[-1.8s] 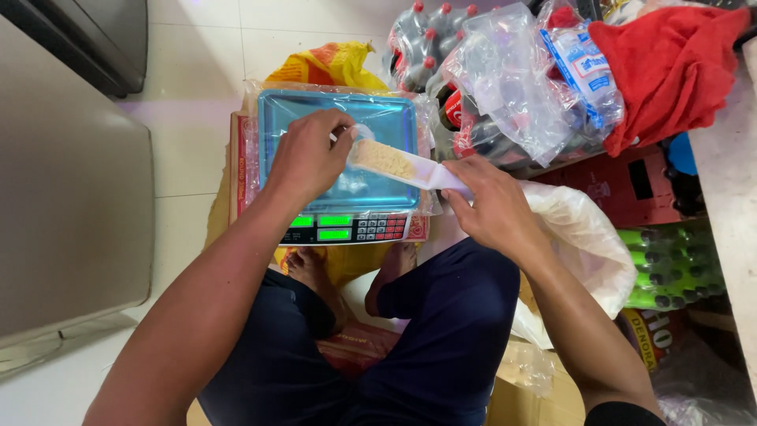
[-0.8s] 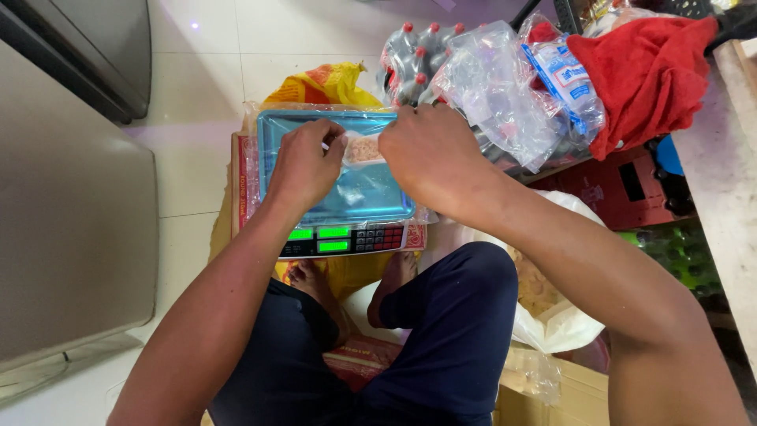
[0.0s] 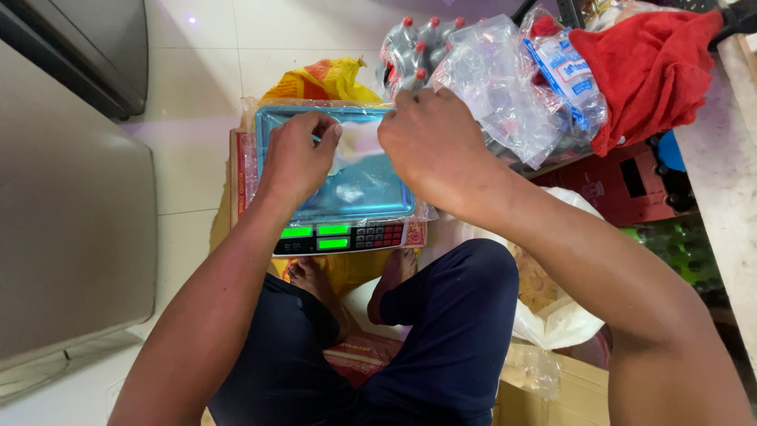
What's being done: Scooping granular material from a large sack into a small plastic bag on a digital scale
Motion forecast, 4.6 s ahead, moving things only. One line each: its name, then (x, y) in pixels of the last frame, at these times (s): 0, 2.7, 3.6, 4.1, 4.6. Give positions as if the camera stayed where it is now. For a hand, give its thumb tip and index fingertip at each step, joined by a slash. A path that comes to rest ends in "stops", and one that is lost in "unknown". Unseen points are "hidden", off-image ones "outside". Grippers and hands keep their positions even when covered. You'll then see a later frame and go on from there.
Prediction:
white plastic scoop: (367, 138) (499, 235) (505, 244) (498, 237) (514, 256)
small clear plastic bag: (342, 154) (294, 161) stops
left hand: (334, 130)/(336, 132) (238, 139)/(243, 140) (242, 143)/(246, 136) (247, 124)/(253, 140) (257, 130)/(257, 124)
right hand: (408, 132)/(406, 133) (498, 252)/(499, 246) (506, 259)/(514, 254) (495, 250)/(514, 242) (517, 278)/(525, 270)

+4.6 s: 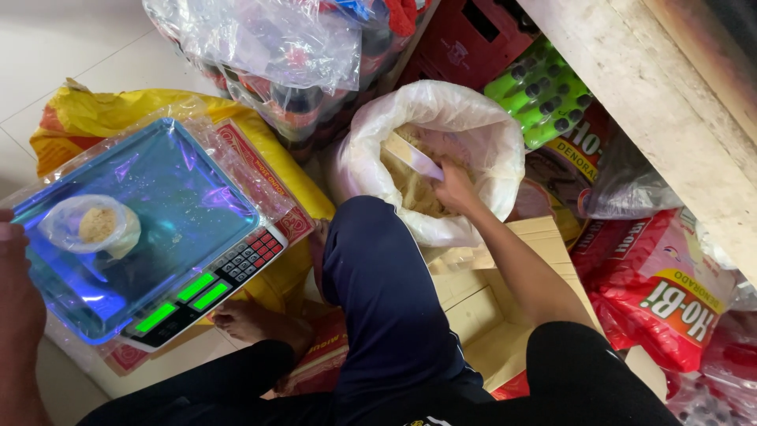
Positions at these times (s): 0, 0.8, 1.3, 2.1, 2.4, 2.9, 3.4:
white plastic scoop: (416, 160) (444, 154) (444, 145) (169, 175) (150, 178) (83, 191) (54, 196)
small clear plastic bag: (95, 226) (130, 197) (128, 195) (132, 187) (127, 187) (133, 194) (133, 195)
left hand: outside/(11, 216) (81, 203)/(86, 197) (71, 193)/(87, 196) (73, 195)/(82, 192) (64, 195)/(78, 189) (55, 194)/(67, 191) (44, 193)/(50, 188)
right hand: (428, 180)/(435, 167) (452, 178)/(464, 161) (459, 173)/(469, 155) (226, 182)/(204, 149) (204, 180)/(188, 155) (113, 160)/(97, 153) (81, 159)/(84, 150)

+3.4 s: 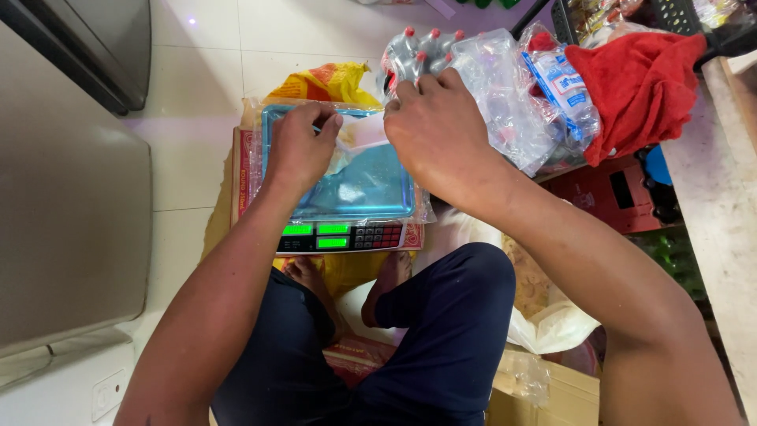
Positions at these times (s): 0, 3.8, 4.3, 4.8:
white plastic scoop: (370, 130) (520, 237) (515, 256) (535, 263)
small clear plastic bag: (338, 153) (401, 162) stops
right hand: (407, 122)/(412, 118) (513, 249)/(520, 251) (511, 277)/(523, 274) (538, 294)/(547, 282)

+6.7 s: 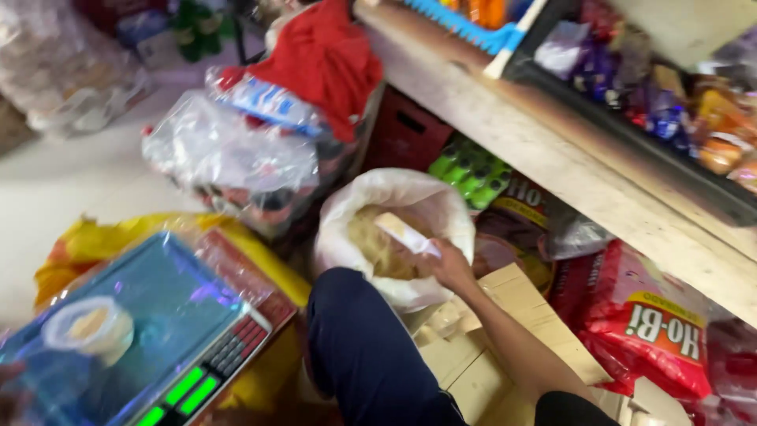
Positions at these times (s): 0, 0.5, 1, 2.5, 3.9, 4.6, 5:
white plastic scoop: (407, 234) (415, 238) (404, 228) (141, 285) (67, 304) (53, 310) (39, 309)
small clear plastic bag: (91, 330) (91, 330) (91, 330) (28, 365) (0, 384) (8, 379) (8, 378)
right hand: (424, 256)/(429, 240) (432, 258)/(436, 243) (427, 252)/(429, 234) (192, 272)/(167, 255) (89, 270)/(101, 263) (79, 272)/(90, 263) (75, 269)/(67, 257)

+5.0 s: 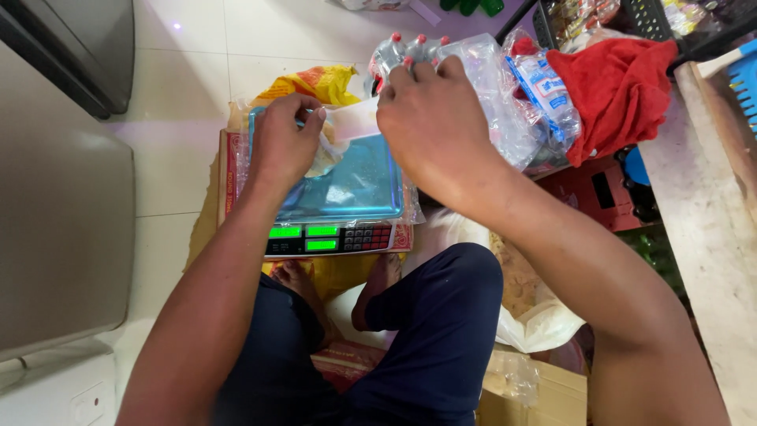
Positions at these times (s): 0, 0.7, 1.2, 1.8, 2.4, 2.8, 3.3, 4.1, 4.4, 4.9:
white plastic scoop: (361, 120) (406, 122) (420, 114) (422, 122) (418, 127) (416, 130) (417, 131) (423, 129) stops
small clear plastic bag: (328, 149) (335, 137) (327, 141) (318, 131) (338, 141) (333, 144) (322, 144) (337, 149) (339, 147) (342, 144)
left hand: (318, 116)/(315, 111) (346, 162)/(335, 79) (351, 140)/(324, 61) (338, 152)/(310, 109) (352, 169)/(346, 102) (344, 174)/(330, 126) (335, 172)/(318, 132) (330, 126)/(358, 123) (352, 112)/(363, 119) (339, 143)/(348, 124)
right hand: (406, 113)/(408, 100) (446, 153)/(439, 120) (440, 161)/(445, 133) (438, 166)/(443, 143) (436, 172)/(440, 150) (434, 173)/(439, 151) (434, 175)/(440, 153) (439, 173)/(440, 153) (437, 173)/(441, 151) (440, 171)/(447, 151)

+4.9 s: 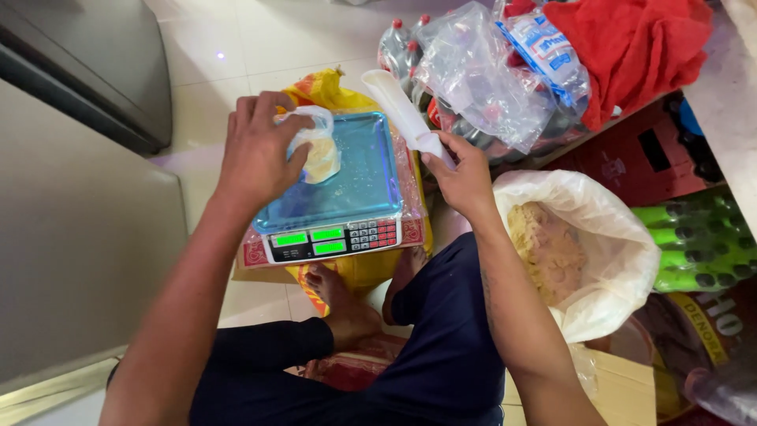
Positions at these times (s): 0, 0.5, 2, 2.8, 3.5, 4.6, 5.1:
left hand: (305, 148)/(308, 128) (302, 127)/(315, 113) (303, 135)/(309, 131) (321, 143)/(310, 133) (313, 129)/(295, 106) (308, 110)/(296, 80) (303, 133)/(289, 106)
right hand: (422, 157)/(429, 134) (427, 161)/(431, 139) (430, 165)/(434, 143) (426, 168)/(432, 145) (429, 166)/(433, 142) (437, 168)/(441, 142) (430, 168)/(437, 144)

